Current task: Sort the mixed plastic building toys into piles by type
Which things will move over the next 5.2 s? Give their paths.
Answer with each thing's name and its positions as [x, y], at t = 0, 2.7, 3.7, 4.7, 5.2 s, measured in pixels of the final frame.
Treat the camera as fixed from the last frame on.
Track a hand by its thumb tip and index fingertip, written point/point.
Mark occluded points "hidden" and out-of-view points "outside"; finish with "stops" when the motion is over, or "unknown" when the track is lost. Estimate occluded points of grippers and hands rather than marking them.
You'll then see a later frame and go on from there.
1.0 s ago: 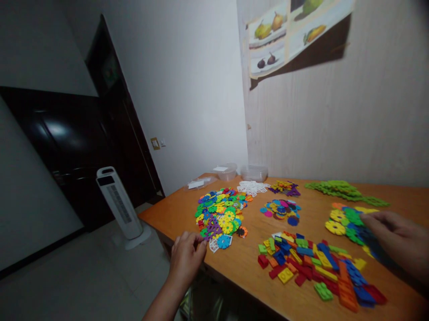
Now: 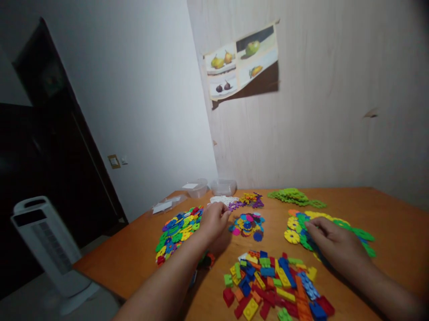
purple plastic building piece: hidden [181, 252] [258, 202] stops
left hand: [229, 212]/[227, 216] [175, 260]/[179, 248] [256, 206]/[248, 203] [271, 226]/[266, 219] [264, 229]/[264, 223]

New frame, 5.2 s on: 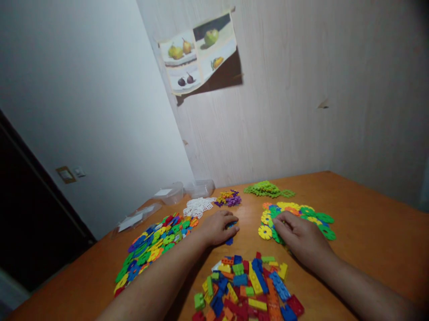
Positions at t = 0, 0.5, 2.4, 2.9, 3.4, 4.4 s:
yellow flower-shaped disc: hidden hidden [160, 287] [160, 287] [202, 262] [279, 218]
right hand: [275, 221]/[279, 231] [276, 223]/[280, 232] [281, 218]/[287, 229] [189, 264]/[195, 264] unknown

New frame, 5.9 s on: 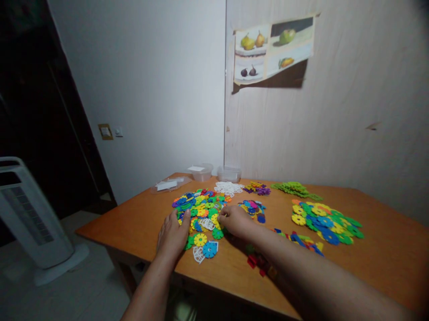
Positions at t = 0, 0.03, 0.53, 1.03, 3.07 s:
yellow flower-shaped disc: [217, 219] [217, 219] [225, 209] [316, 205] hidden
right hand: [221, 219]/[220, 222] [221, 219]/[220, 221] [230, 204]/[229, 209] [307, 195]/[311, 191] [309, 198]/[312, 193]

